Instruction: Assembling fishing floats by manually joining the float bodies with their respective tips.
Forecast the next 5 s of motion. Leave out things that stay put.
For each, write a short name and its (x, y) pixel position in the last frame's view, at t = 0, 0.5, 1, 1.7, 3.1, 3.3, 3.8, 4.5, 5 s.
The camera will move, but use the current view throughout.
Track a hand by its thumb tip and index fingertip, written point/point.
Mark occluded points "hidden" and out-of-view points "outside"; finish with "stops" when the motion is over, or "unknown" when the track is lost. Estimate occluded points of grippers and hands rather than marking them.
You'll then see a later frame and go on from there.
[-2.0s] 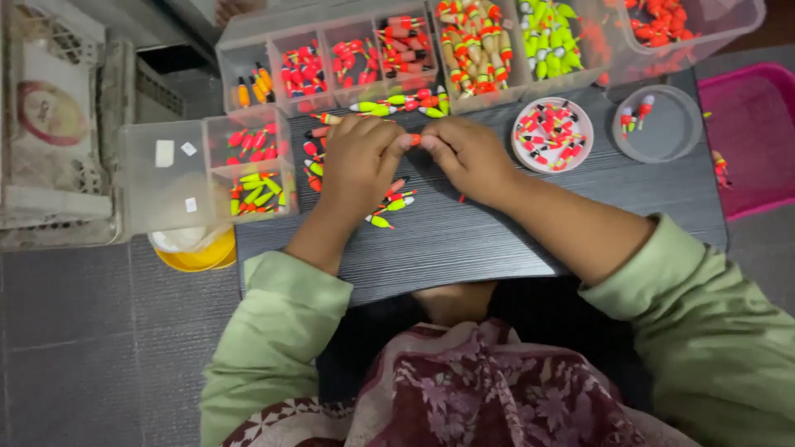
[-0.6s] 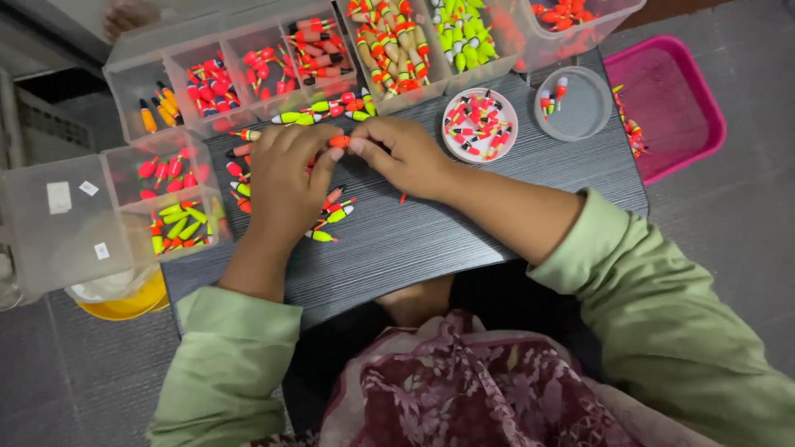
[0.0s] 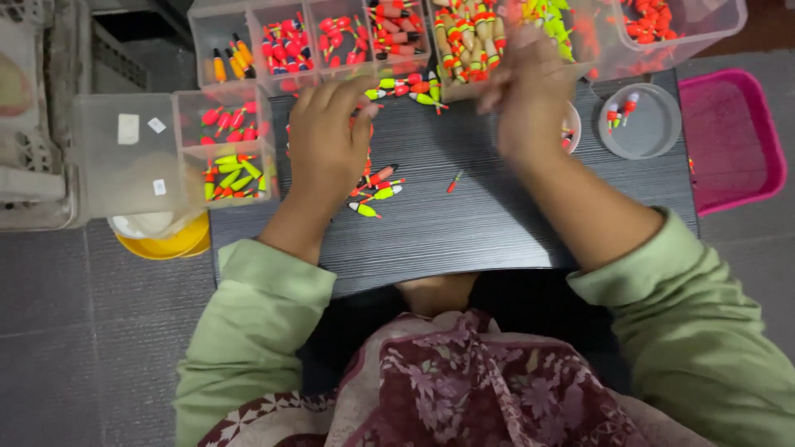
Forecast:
orange oval fishing float: hidden (367, 130) (397, 125) (404, 120) (405, 116) (406, 115) (409, 118) stops
left hand: (373, 110)/(375, 82) (375, 134)/(359, 121) (398, 136)/(392, 121) (409, 134)/(399, 113) (404, 127)/(399, 110) (403, 121)/(397, 114) (406, 121)/(401, 109) (420, 131)/(420, 114) (410, 131)/(405, 113)
right hand: (529, 39)/(517, 39) (566, 24)/(563, 10) (420, 132)/(415, 121) (425, 120)/(426, 126) (424, 115)/(425, 119) (427, 118)/(427, 117) (425, 122)/(427, 123) (427, 108)/(425, 111) (424, 120)/(418, 124)

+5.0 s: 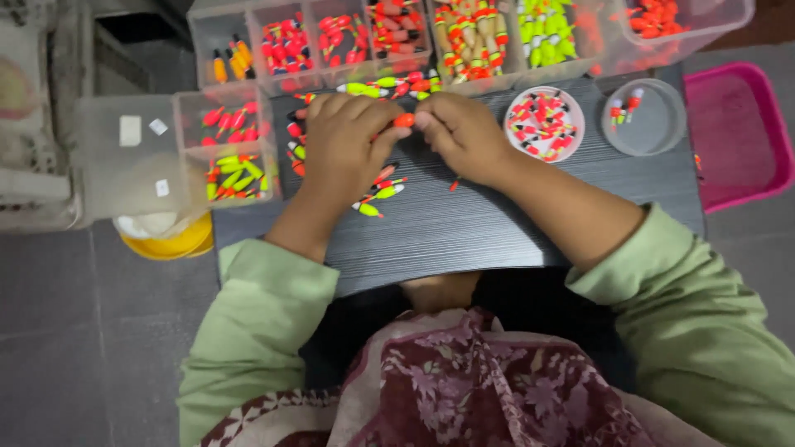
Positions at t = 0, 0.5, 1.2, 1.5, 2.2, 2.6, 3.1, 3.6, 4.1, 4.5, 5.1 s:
orange oval fishing float: hidden hidden hidden hidden (378, 109) (398, 117) (403, 118) stops
left hand: (408, 129)/(403, 112) (399, 126)/(403, 109) (399, 126)/(400, 112) (393, 120)/(381, 82) (372, 117)/(372, 104) (390, 125)/(395, 110) (401, 126)/(399, 113) (397, 124)/(396, 114) (406, 128)/(398, 114) (398, 124)/(398, 112) (406, 124)/(397, 107)
right hand: (422, 118)/(416, 123) (427, 119)/(425, 125) (424, 121)/(421, 123) (504, 51)/(491, 53) (431, 115)/(422, 88) (417, 124)/(411, 111) (426, 122)/(419, 136) (423, 117)/(420, 133) (424, 120)/(421, 132) (426, 120)/(422, 128) (427, 123)/(423, 122)

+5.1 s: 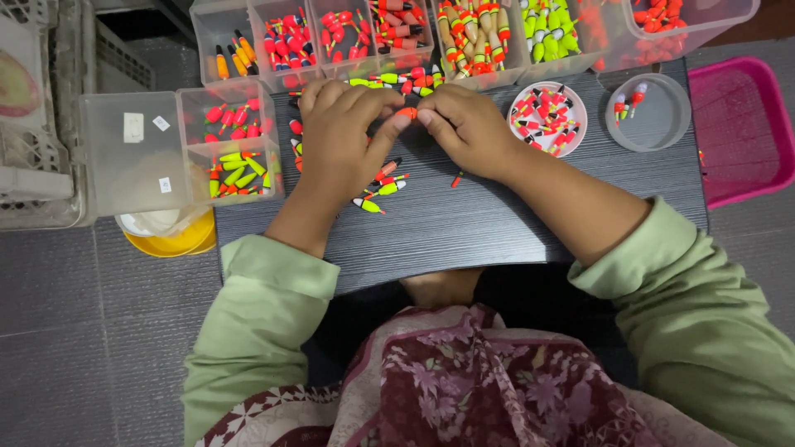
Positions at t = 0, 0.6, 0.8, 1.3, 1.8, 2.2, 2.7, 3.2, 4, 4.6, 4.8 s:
orange oval fishing float: hidden hidden hidden hidden hidden hidden hidden (382, 108) (406, 111) stops
left hand: (405, 119)/(397, 102) (402, 121)/(396, 114) (405, 122)/(395, 113) (406, 120)/(399, 108) (400, 118)/(399, 108) (373, 110)/(375, 74) (369, 112)/(371, 81) (388, 120)/(386, 92) (403, 116)/(397, 105) (401, 119)/(402, 103) (405, 115)/(397, 96)
right hand: (427, 118)/(423, 117) (424, 119)/(423, 120) (426, 115)/(425, 122) (425, 117)/(425, 119) (424, 116)/(424, 117) (563, 0)/(555, 19) outside (418, 124)/(409, 97) (431, 116)/(424, 121) stops

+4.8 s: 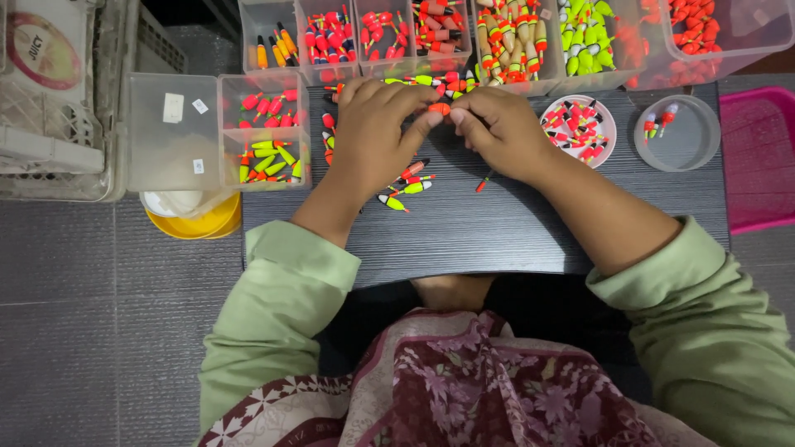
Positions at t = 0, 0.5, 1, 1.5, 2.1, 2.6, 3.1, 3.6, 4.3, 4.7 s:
small red fishing float: hidden hidden hidden hidden hidden hidden (413, 140) (435, 131) (433, 123) (433, 116)
left hand: (437, 117)/(430, 98) (442, 122)/(434, 103) (435, 114)/(430, 94) (438, 116)/(431, 97) (442, 116)/(440, 102) (402, 131)/(407, 115) (414, 143)/(412, 132) (431, 131)/(431, 138) (434, 128)/(429, 120) (429, 123)/(425, 119)
right hand: (459, 117)/(455, 123) (459, 117)/(453, 122) (457, 115)/(454, 121) (459, 115)/(452, 119) (460, 112)/(448, 108) unknown

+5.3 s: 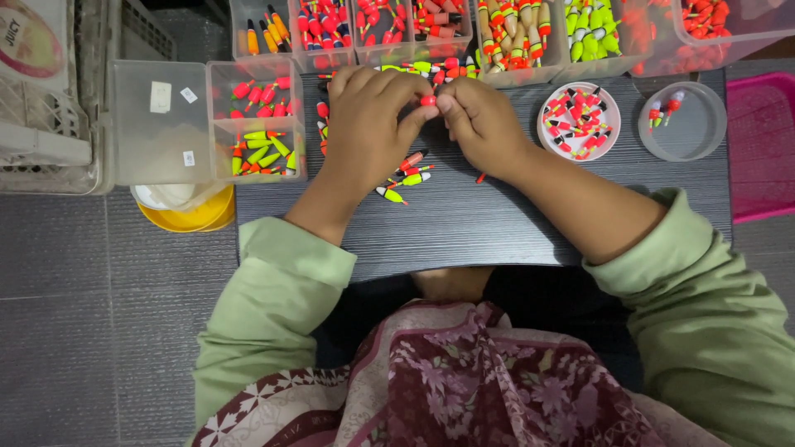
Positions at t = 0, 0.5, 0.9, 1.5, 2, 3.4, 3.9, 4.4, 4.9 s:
salmon and orange float with black end: (411, 160) (411, 160) (411, 160) (411, 160) (411, 160) (425, 143) (424, 118) (434, 85) (432, 84)
left hand: (436, 109)/(426, 94) (435, 104)/(440, 93) (432, 111)/(428, 98) (424, 112)/(416, 97) (425, 105)/(423, 89) (410, 128)/(399, 121) (401, 106)/(394, 93) (396, 92)/(401, 84) (397, 92)/(400, 93)
right hand: (445, 103)/(441, 108) (447, 101)/(438, 109) (458, 102)/(446, 107) (455, 106)/(441, 109) (446, 100)/(432, 99) (450, 22)/(457, 25) (429, 132)/(424, 117) (439, 95)/(440, 83) (442, 86)/(442, 78)

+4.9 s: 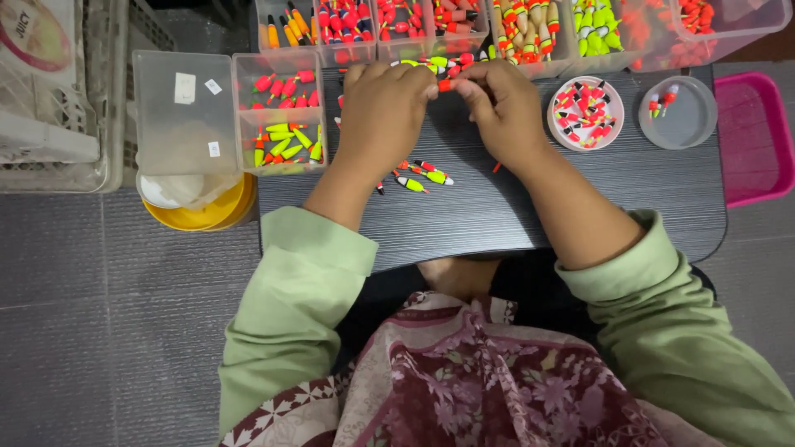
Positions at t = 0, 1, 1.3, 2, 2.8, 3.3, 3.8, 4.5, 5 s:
left hand: (425, 90)/(428, 91) (432, 93)/(432, 97) (433, 95)/(432, 99) (434, 92)/(433, 97) (439, 94)/(437, 99) (441, 82)/(436, 80) (405, 82)/(410, 59) (441, 97)/(434, 89) (450, 95)/(450, 80)
right hand: (464, 86)/(463, 79) (482, 73)/(476, 109) (463, 89)/(465, 81) (470, 81)/(462, 85) (474, 78)/(472, 90) (465, 87)/(464, 97) (476, 58)/(487, 53) (452, 104)/(456, 83) (471, 82)/(463, 105)

